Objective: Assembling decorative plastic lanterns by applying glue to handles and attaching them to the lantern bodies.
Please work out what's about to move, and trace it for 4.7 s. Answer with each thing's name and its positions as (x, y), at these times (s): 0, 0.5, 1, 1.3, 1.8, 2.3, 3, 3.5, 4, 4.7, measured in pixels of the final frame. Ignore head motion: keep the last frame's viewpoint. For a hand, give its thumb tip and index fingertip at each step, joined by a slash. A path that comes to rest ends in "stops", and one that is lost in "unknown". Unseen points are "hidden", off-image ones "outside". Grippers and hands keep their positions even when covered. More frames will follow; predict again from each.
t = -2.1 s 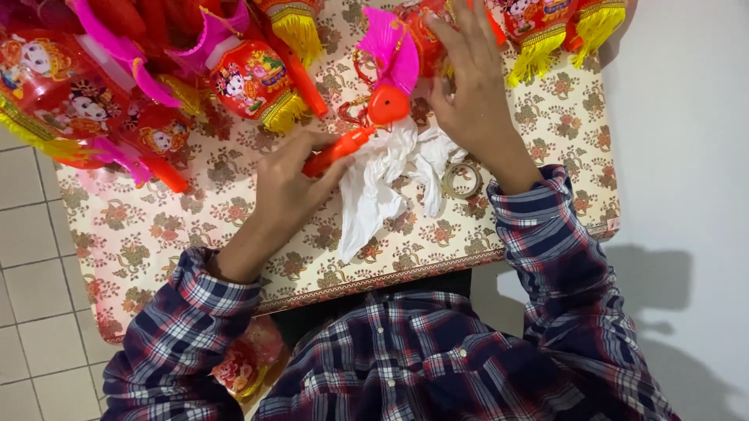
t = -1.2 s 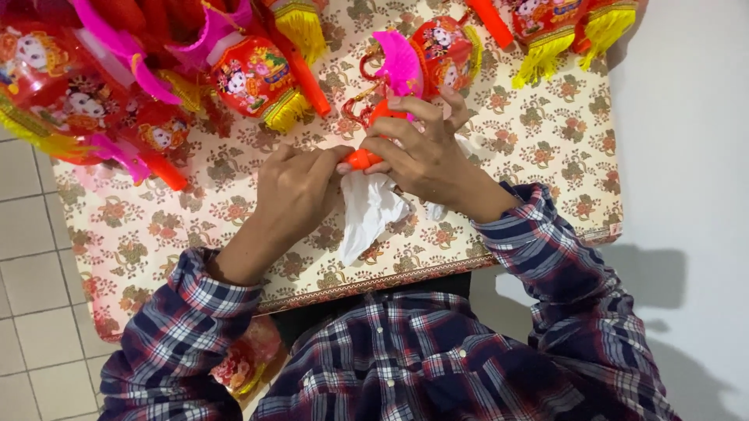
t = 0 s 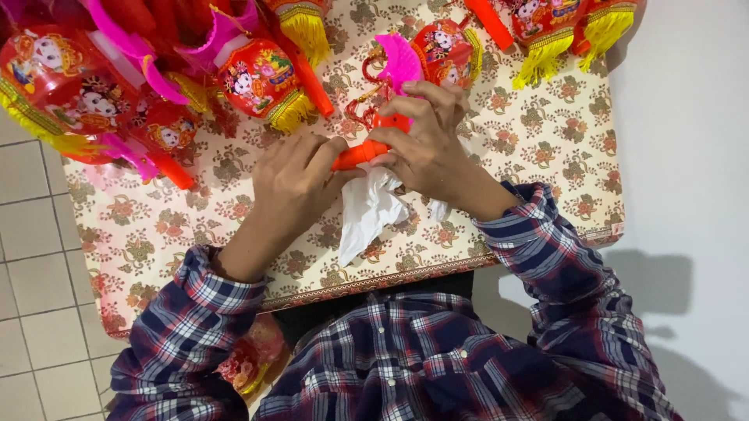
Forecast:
red plastic lantern handle: (349, 157) (349, 162) (350, 156) (349, 156) (347, 160) (351, 156) (345, 167) (344, 159) (341, 153) (357, 131)
blue and white battery: hidden hidden hidden hidden hidden (363, 149) (374, 158) (475, 176) (497, 185) (497, 185)
left hand: (361, 163)/(344, 145) (363, 182)/(345, 155) (357, 164)/(345, 149) (359, 163)/(346, 146) (367, 184)/(348, 148) (350, 161)/(352, 145) (360, 171)/(356, 156) (353, 157)/(351, 148) (374, 141)/(375, 141) (363, 141)/(355, 116)
right hand: (364, 162)/(374, 136) (363, 167)/(375, 139) (362, 163)/(371, 136) (363, 164)/(373, 137) (363, 164)/(367, 137) (366, 152)/(367, 134) (372, 169)/(376, 152) (482, 159)/(473, 158) (436, 160)/(396, 132) (481, 111)/(463, 106)

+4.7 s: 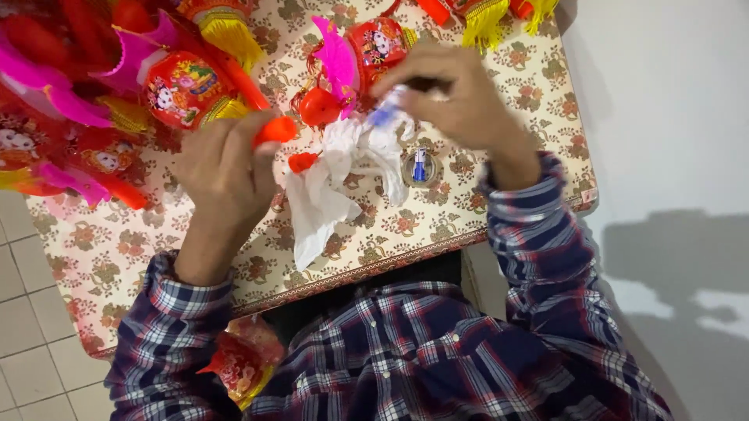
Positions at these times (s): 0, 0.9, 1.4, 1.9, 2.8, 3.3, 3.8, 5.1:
red plastic lantern handle: (269, 132) (275, 141) (285, 167) (293, 158) (307, 162) (298, 159) (304, 167) (296, 148)
blue and white battery: (386, 108) (421, 164) hidden hidden hidden hidden hidden hidden
left hand: (271, 142)/(271, 117) (290, 144)/(279, 131) (321, 168)/(309, 156) (311, 160)/(304, 146) (299, 149)/(303, 185) (318, 166)/(302, 145) (296, 154)/(302, 186) (308, 157)/(282, 140)
right hand: (390, 94)/(377, 92) (413, 147)/(413, 131) (325, 171)/(315, 155) (326, 151)/(318, 144) (324, 154)/(318, 150) (329, 161)/(335, 145) (319, 163)/(315, 158) (321, 148)/(322, 123)

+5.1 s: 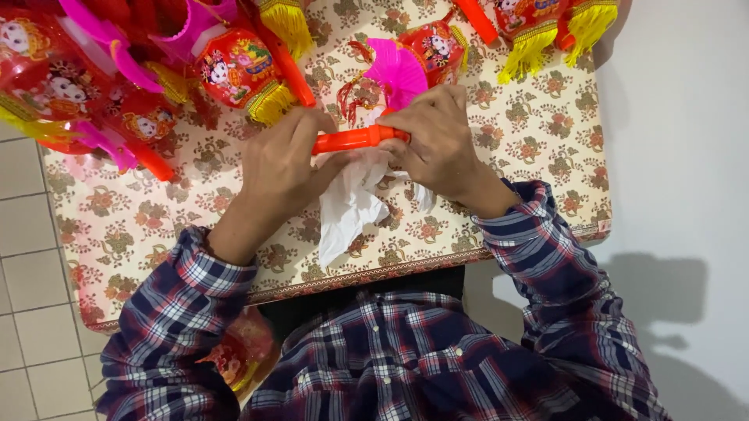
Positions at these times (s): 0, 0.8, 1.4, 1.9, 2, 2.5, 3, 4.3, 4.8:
red lantern with pink roof and yellow tassel: (424, 61) (424, 61) (424, 61) (417, 68) (413, 68) (424, 69) (476, 27) (435, 25) (435, 25)
red plastic lantern handle: (348, 140) (351, 141) (355, 149) (326, 114) (325, 109) (323, 99) (414, 24) (396, 42) (396, 42)
red lantern with pink roof and yellow tassel: (234, 67) (234, 67) (234, 67) (234, 67) (234, 67) (234, 67) (234, 67) (224, 66) (286, 115)
left hand: (354, 151)/(333, 131) (350, 143)/(340, 129) (352, 141)/(342, 154) (327, 123)/(316, 88) (329, 120)/(319, 89) (334, 113)/(315, 67) (429, 21)/outside (278, 119)/(242, 51) (330, 152)/(274, 102)
right hand: (376, 144)/(378, 119) (377, 147)/(378, 124) (379, 148)/(388, 142) (443, 91)/(427, 38) (425, 118)/(416, 36) (422, 68)/(458, 25) (478, 31)/(502, 17) (355, 104)/(358, 98) (304, 176)/(313, 81)

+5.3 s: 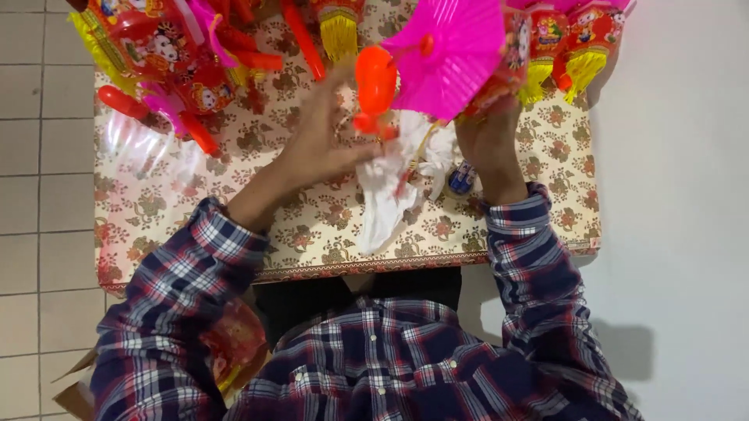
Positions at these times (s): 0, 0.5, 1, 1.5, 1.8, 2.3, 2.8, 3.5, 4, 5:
red lantern with pink roof and yellow tassel: (468, 58) (428, 65) (417, 77) stops
red plastic lantern handle: (372, 126) (325, 103) (350, 152) (350, 150) (351, 154) (349, 158) (351, 149) (344, 155) (343, 157) (323, 136)
left hand: (387, 151)/(356, 64) (326, 116)/(325, 100) (357, 161)/(343, 147) (348, 156)/(344, 141) (352, 159)/(343, 144) (343, 157)/(339, 155) (350, 157)/(342, 148) (358, 172)/(351, 135) (358, 178)/(350, 140) (317, 137)/(340, 131)
right hand: (497, 61)/(483, 44) (423, 89)/(451, 39) (416, 94)/(444, 41) (363, 158)/(371, 132) (364, 167)/(378, 142) (360, 167)/(371, 145) (364, 158)/(373, 136) (364, 159)/(371, 138) (362, 159)/(366, 136) (364, 163)/(348, 135)

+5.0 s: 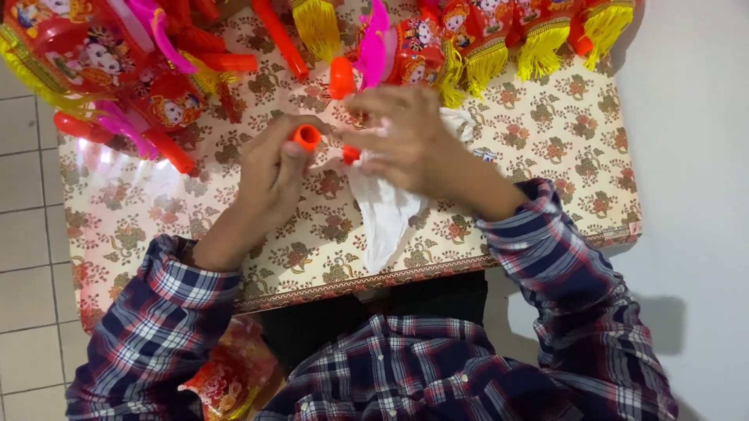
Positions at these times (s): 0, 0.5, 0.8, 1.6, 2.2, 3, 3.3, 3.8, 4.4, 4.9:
blue and white battery: (481, 154) (467, 168) (469, 141) (365, 180) hidden hidden hidden hidden hidden hidden
blue and white battery: (489, 158) (478, 171) (477, 143) (401, 173) (363, 181) (319, 132) (319, 136) hidden hidden hidden
red plastic lantern handle: (304, 139) (317, 144) (328, 155) (344, 185) (344, 185) (308, 141) (305, 146) (315, 154) (323, 155) (322, 147)
left hand: (294, 142)/(325, 131) (329, 151)/(329, 146) (337, 161)/(347, 148) (365, 199)/(345, 184) (367, 200)/(344, 183) (325, 149)/(317, 138) (315, 148)/(328, 131) (331, 161)/(328, 145) (337, 165)/(336, 145) (335, 167)/(320, 145)
right hand: (357, 165)/(335, 135) (475, 157)/(479, 140) (478, 132)/(482, 122) (367, 188)/(369, 169) (362, 198)/(371, 188) (361, 158)/(347, 142) (355, 134)/(349, 97) (349, 152)/(345, 142) (346, 159)/(347, 139) (347, 155)/(350, 131)

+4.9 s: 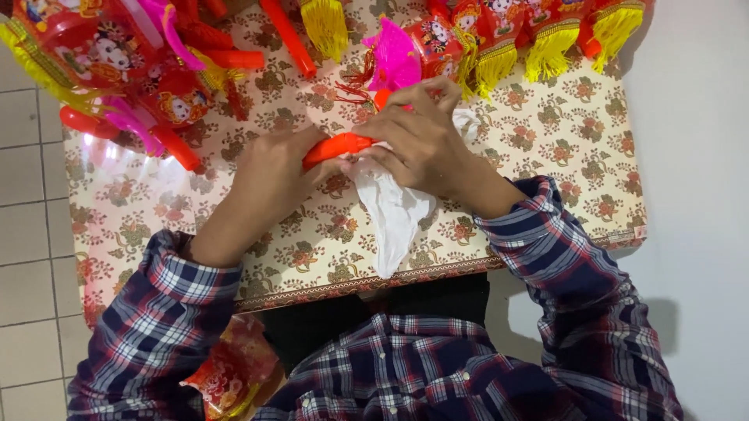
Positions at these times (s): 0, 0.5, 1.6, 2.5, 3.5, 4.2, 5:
red lantern with pink roof and yellow tassel: (426, 53) (426, 53) (426, 53) (426, 53) (426, 53) (406, 88) (339, 116)
red plastic lantern handle: (331, 147) (334, 143) (345, 139) (336, 153) (342, 153) (284, 98) (279, 102)
left hand: (344, 167)/(329, 144) (339, 152)/(326, 137) (336, 147)/(335, 129) (345, 156)/(341, 148) (328, 148)/(320, 162) (296, 102)/(301, 94) (330, 130)/(298, 70)
right hand: (358, 155)/(360, 132) (362, 149)/(364, 131) (366, 146)/(366, 124) (356, 152)/(351, 137) (351, 162)/(359, 139) (394, 122)/(396, 50) (371, 150)/(390, 60)

